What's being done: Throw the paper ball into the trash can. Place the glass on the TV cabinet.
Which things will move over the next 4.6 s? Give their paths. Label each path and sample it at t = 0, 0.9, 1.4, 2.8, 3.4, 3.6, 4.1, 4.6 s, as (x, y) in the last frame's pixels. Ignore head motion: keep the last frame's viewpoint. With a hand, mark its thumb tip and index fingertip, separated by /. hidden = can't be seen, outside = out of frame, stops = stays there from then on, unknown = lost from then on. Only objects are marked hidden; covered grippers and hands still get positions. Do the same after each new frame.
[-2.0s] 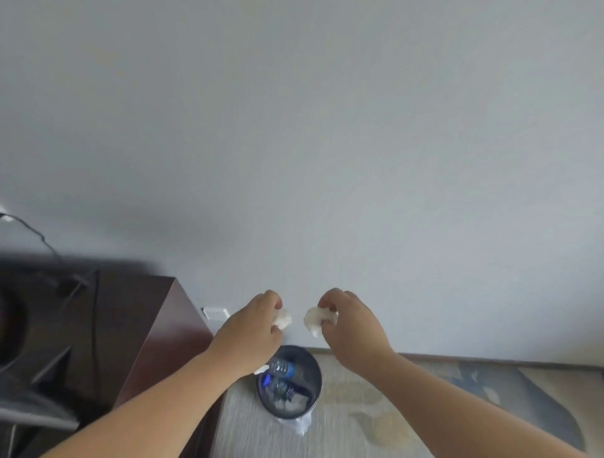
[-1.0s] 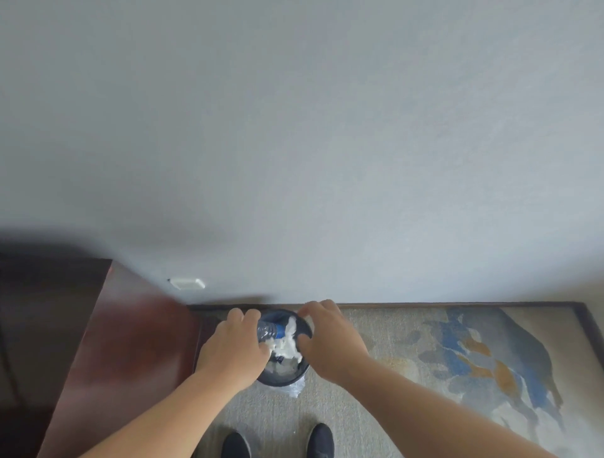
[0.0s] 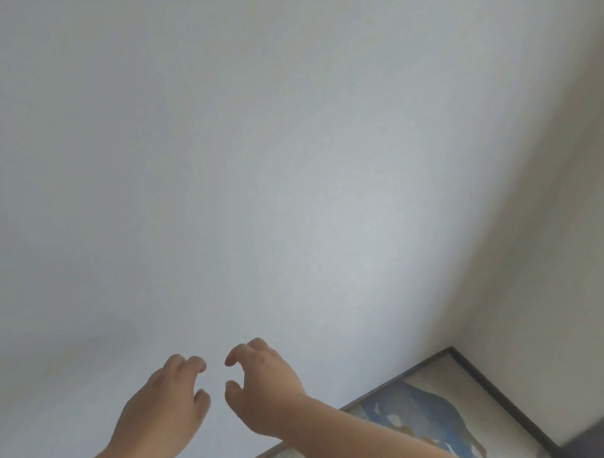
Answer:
left hand: (210, 375)/(214, 349) outside unknown

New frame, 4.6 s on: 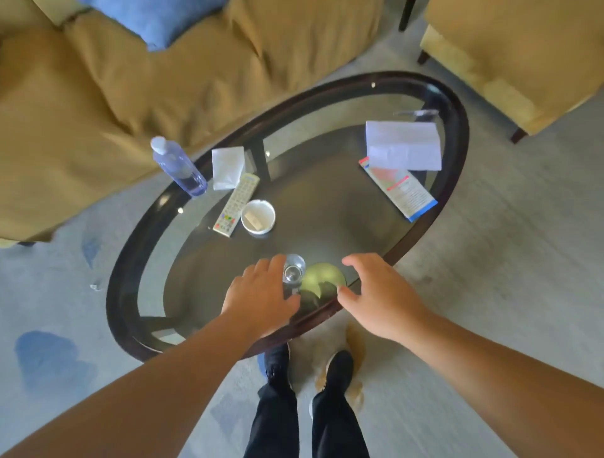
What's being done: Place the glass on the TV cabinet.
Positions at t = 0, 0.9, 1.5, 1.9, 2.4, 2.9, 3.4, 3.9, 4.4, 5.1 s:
clear drinking glass: (293, 269) (293, 269) (308, 257) (424, 181) hidden hidden hidden hidden hidden hidden
left hand: (298, 292)/(285, 259) (303, 287)/(290, 254) (315, 278)/(306, 249) (430, 228)/(431, 163) unknown
right hand: (337, 281)/(341, 251) (313, 277)/(319, 259) (332, 260)/(340, 240) (471, 228)/(490, 191) unknown

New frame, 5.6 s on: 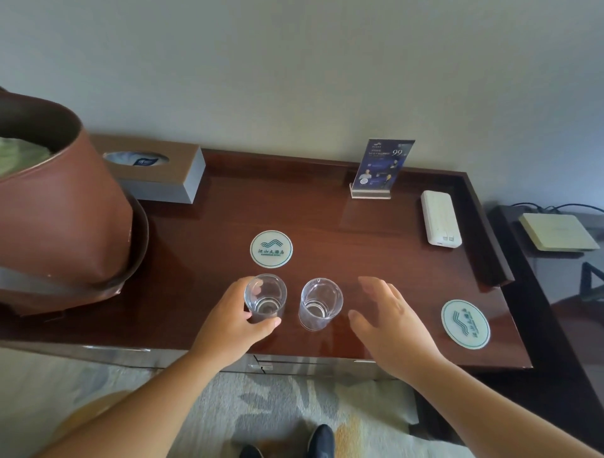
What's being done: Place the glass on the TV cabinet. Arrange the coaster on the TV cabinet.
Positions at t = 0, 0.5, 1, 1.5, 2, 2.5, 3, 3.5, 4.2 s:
round white coaster with green logo: (465, 324) (465, 324) (465, 324) (465, 324) (465, 324) (461, 325) (460, 327) (458, 329) (469, 287)
left hand: (279, 321)/(269, 283) (221, 295)/(231, 259) (339, 224)/(353, 194) (464, 266)/(477, 240) (441, 286)/(453, 268) (431, 285)/(442, 269) (429, 284)/(439, 267) (432, 285)/(443, 269) (450, 250)/(460, 232)
right hand: (349, 310)/(357, 275) (358, 296)/(364, 262) (404, 292)/(415, 258) (487, 319)/(496, 293) (468, 318)/(469, 289) (462, 313)/(460, 284) (464, 312)/(459, 289) (472, 319)/(478, 305) (482, 272)/(478, 275)

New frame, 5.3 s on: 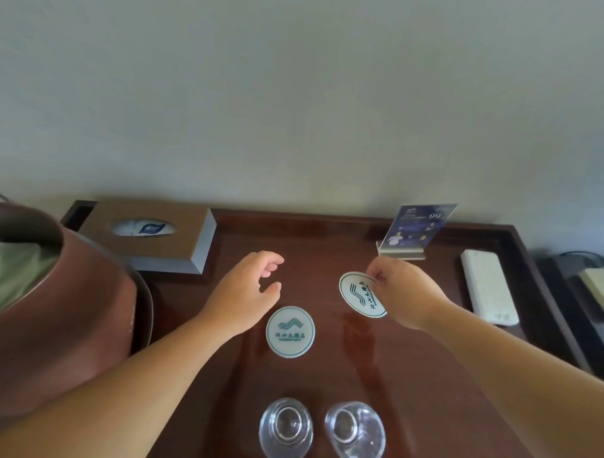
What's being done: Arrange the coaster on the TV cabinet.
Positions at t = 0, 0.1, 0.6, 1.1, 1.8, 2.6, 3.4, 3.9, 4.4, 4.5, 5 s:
round white coaster with green logo: (364, 294) (357, 298) (351, 285) (356, 286) (360, 282) (345, 260) (323, 241) (325, 244) stops
round white coaster with green logo: (291, 331) (291, 331) (291, 331) (291, 331) (291, 331) (276, 276) (274, 241) stops
left hand: (277, 282)/(285, 260) (277, 294)/(285, 273) (282, 327)/(272, 308) (279, 325)/(267, 315) (279, 324)/(266, 314) (251, 271)/(260, 269) (257, 232)/(262, 231) (259, 234)/(258, 224) (267, 244)/(263, 227) (265, 244)/(262, 227) (263, 249)/(260, 230)
right hand: (373, 280)/(368, 281) (367, 285)/(362, 286) (361, 273)/(354, 273) (365, 274)/(357, 273) (367, 270)/(361, 269) (353, 247)/(352, 249) (336, 234)/(332, 232) (329, 248)/(335, 227) (313, 260)/(327, 234) stops

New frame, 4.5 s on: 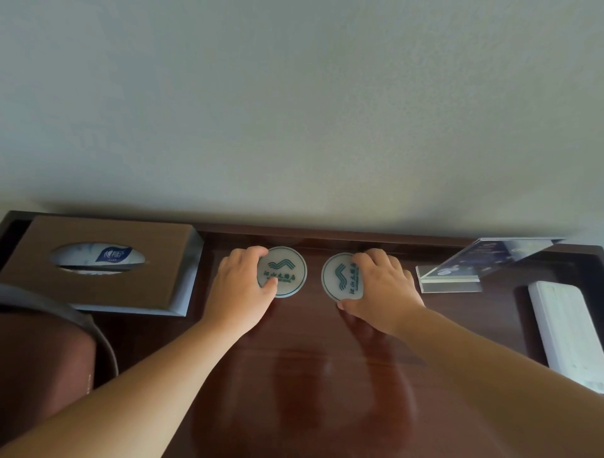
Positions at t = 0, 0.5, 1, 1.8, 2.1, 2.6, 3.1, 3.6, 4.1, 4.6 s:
left hand: (272, 276)/(267, 251) (269, 283)/(265, 256) (286, 291)/(268, 245) (284, 289)/(265, 242) (284, 288)/(266, 242) (285, 289)/(265, 243) (285, 288)/(266, 242) (288, 288)/(267, 243) (300, 289)/(271, 241) (294, 288)/(269, 240)

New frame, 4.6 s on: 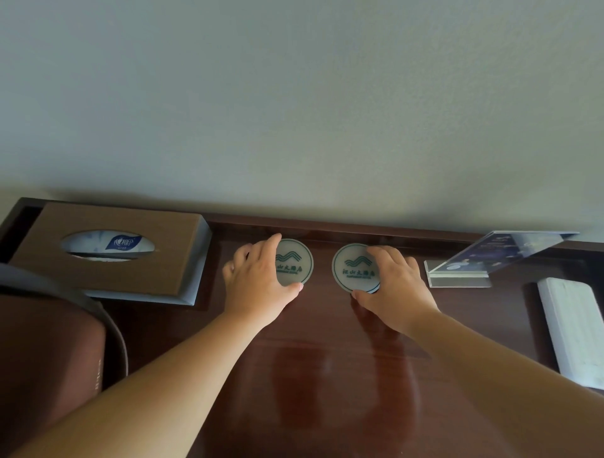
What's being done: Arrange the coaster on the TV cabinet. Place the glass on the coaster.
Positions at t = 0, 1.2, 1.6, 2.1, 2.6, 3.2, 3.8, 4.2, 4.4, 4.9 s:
clear drinking glass: hidden outside outside outside outside outside outside outside (270, 442) (293, 324)
clear drinking glass: hidden outside outside outside outside outside outside outside outside (421, 312)
left hand: (301, 280)/(276, 232) (282, 309)/(253, 257) (299, 371)/(271, 306) outside/(252, 418) outside outside outside outside outside (330, 376)/(296, 315)
right hand: (352, 288)/(368, 243) (370, 322)/(378, 260) (405, 388)/(419, 313) outside outside outside outside outside outside (409, 356)/(438, 307)

